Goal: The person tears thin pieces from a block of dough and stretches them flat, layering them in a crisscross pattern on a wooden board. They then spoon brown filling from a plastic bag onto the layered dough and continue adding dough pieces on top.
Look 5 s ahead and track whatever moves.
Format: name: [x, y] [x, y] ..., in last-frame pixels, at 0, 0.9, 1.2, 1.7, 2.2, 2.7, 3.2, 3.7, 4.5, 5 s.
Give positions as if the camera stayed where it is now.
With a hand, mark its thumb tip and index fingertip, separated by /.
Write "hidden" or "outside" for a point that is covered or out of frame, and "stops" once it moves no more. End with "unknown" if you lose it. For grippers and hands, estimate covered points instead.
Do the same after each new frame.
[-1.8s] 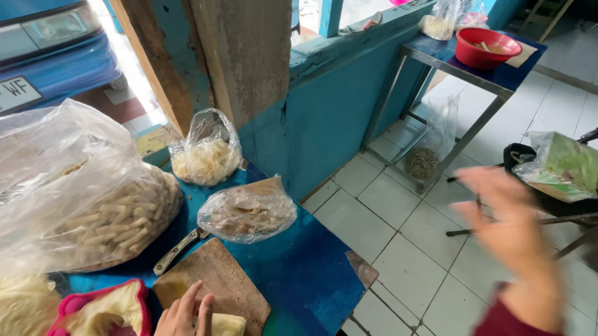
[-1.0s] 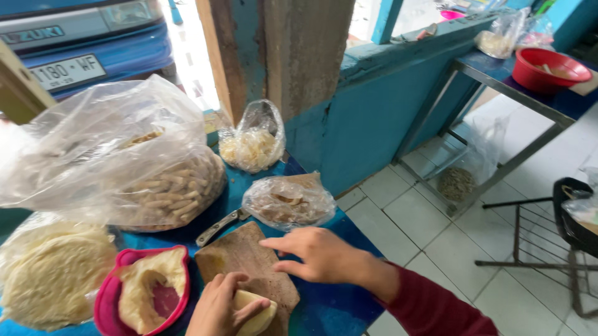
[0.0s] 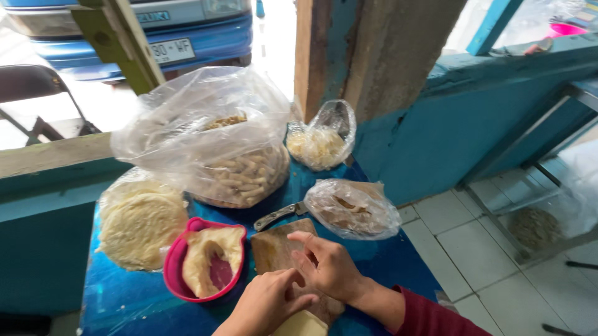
thick wedge of dough sheets: [303, 327] outside outside outside outside outside outside outside [219, 316] [152, 253]
left hand: [315, 302]/[297, 290] [289, 335]/[295, 330] outside/[278, 325] [315, 293]/[301, 288] [308, 285]/[302, 271] [291, 286]/[278, 261] outside/[258, 331] outside [221, 314]/[216, 300] [159, 242]/[166, 246]
right hand: [293, 254]/[290, 235] [294, 257]/[289, 242] [295, 259]/[290, 243] [295, 260]/[290, 243] [302, 257]/[296, 235] [303, 283]/[297, 245] [289, 329]/[288, 300] outside [295, 257]/[294, 249] [288, 258]/[285, 241]

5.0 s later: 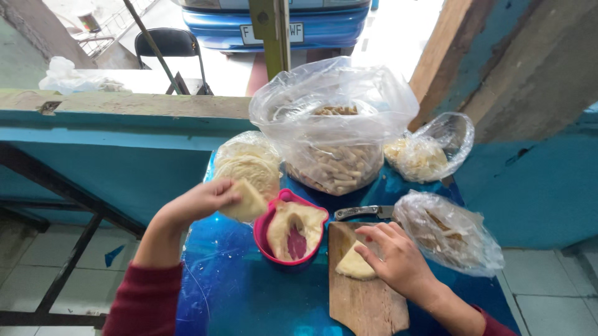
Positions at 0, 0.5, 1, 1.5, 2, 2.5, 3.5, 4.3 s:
thick wedge of dough sheets: [243, 201] [257, 295] stops
stack of round dough sheets: [249, 174] [241, 183] [212, 131] [260, 124] [271, 125] [275, 142] [229, 166] [239, 156]
clear plastic dough bag: [247, 147] [247, 147] [247, 147] [247, 147] [247, 147] [247, 147] [238, 137] [238, 144]
left hand: [248, 194]/[250, 199] [253, 283]/[255, 258] [241, 217]/[235, 212] [240, 217]/[234, 204] [234, 204]/[232, 199] [223, 154]/[223, 153] [214, 122]/[222, 124] [221, 139]/[223, 136]
right hand: [357, 250]/[359, 233] [242, 194]/[245, 148] [225, 147]/[238, 124] [270, 150]/[301, 123] [277, 155]/[305, 125] [271, 156]/[294, 119] [239, 155]/[228, 154] [240, 133]/[240, 130]

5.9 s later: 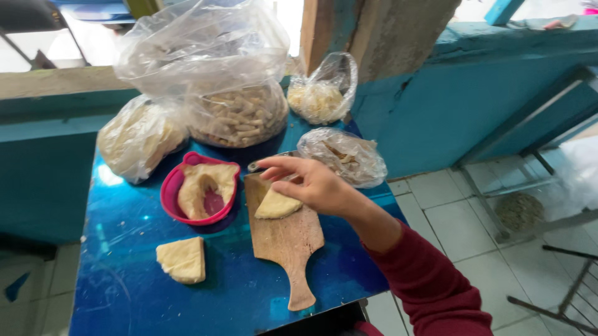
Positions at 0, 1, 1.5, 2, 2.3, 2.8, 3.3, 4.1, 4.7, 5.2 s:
slim wedge of dough sheets: [277, 204] [274, 195] [267, 196] [268, 189] [268, 189] [268, 188] [268, 189] [268, 189] [265, 189] [267, 229]
thin triangular dough sheet: hidden hidden hidden hidden hidden hidden hidden hidden [281, 175] [275, 190]
left hand: [244, 325]/[249, 291] [254, 186]/[278, 187] [246, 183]/[276, 184] [247, 184]/[277, 179] [261, 200]/[276, 181] [267, 209]/[268, 177] [266, 210]/[267, 178] [276, 202]/[270, 177] [262, 197]/[263, 179] [258, 222]/[269, 217]
right hand: [274, 187]/[260, 164] [278, 200]/[282, 180] [276, 205]/[273, 202] [273, 206]/[272, 200] [275, 203]/[273, 198] [275, 205]/[273, 198] [274, 204]/[274, 199] [275, 190]/[277, 190] [292, 166]/[284, 168] [291, 171]/[287, 171]

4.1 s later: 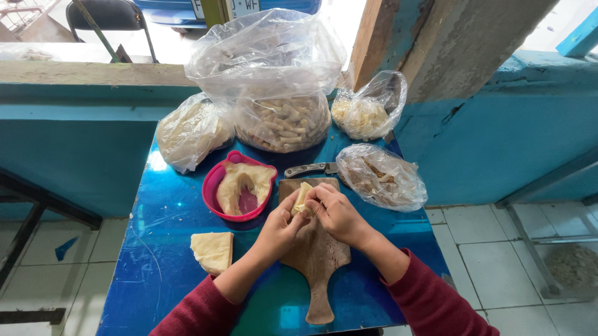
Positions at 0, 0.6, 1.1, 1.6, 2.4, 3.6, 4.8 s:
slim wedge of dough sheets: [302, 200] [298, 199] [295, 239] [317, 273] stops
thin triangular dough sheet: hidden [316, 188] [307, 201] [298, 201] [295, 202] [295, 208] [303, 223]
left hand: [308, 214]/[305, 188] [294, 207]/[298, 189] [287, 231]/[298, 228] [314, 252]/[312, 235] [291, 212]/[297, 197] [294, 218]/[288, 194] [300, 220]/[302, 210]
right hand: [309, 202]/[311, 202] [328, 180]/[319, 181] [326, 185]/[322, 184] [309, 202]/[313, 199] [301, 216]/[306, 201] [304, 215]/[302, 213] [306, 217]/[308, 215]

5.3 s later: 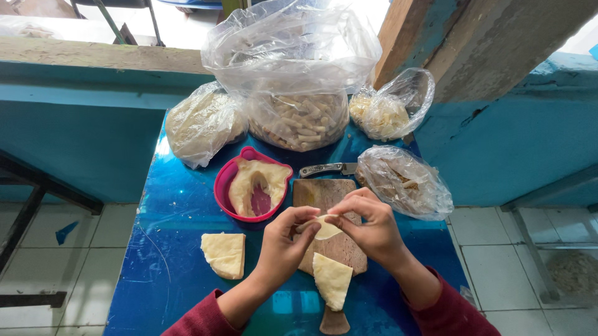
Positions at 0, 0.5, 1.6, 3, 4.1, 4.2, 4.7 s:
slim wedge of dough sheets: [332, 279] [332, 279] [330, 290] [308, 214] [342, 298] stops
thin triangular dough sheet: [326, 227] [326, 217] [310, 214] hidden hidden hidden hidden
left hand: [319, 227]/[317, 215] [310, 218]/[308, 206] [321, 279]/[310, 260] [312, 230]/[312, 208] [334, 290]/[343, 286] stops
right hand: [328, 221]/[331, 212] [329, 207]/[329, 200] [324, 209]/[328, 193] [318, 229]/[316, 224] [314, 230]/[315, 222] [312, 233]/[313, 225] [322, 224]/[324, 220]

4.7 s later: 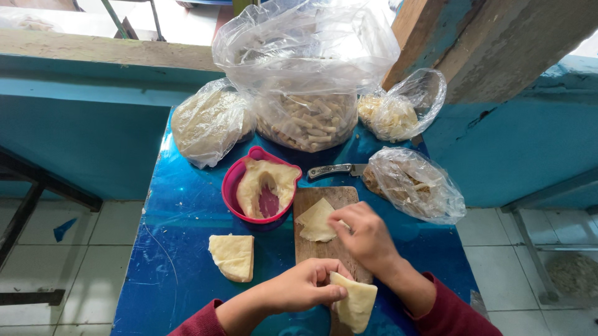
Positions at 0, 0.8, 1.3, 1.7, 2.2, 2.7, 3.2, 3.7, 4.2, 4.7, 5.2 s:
slim wedge of dough sheets: [355, 301] [355, 302] [354, 302] [355, 302] [354, 300] [326, 222] [327, 224] [374, 236] [377, 262] [378, 264] [363, 241]
thin triangular dough sheet: [317, 220] [324, 218] [327, 217] [327, 218] [321, 215] [330, 207] [330, 207] [330, 207] [330, 207] hidden hidden
thin triangular dough sheet: hidden hidden hidden hidden hidden hidden hidden [312, 227] [326, 227] [327, 222] [330, 221]
left hand: [345, 291]/[352, 286] [346, 292]/[353, 288] [345, 291]/[353, 288] [345, 290]/[352, 287] [342, 280]/[349, 280] [305, 231]/[321, 215] [319, 236]/[318, 236] [293, 225]/[296, 220] [315, 229]/[305, 196] [321, 232]/[316, 201] [330, 234]/[324, 218]
right hand: [331, 227]/[333, 222] [340, 216]/[348, 215] [341, 222]/[355, 215] [337, 226]/[350, 215] [326, 234]/[329, 230] [339, 225]/[343, 206] [331, 230]/[328, 223] [362, 205]/[354, 205] [341, 229]/[344, 229] [344, 230]/[350, 224] [354, 213]/[353, 205]

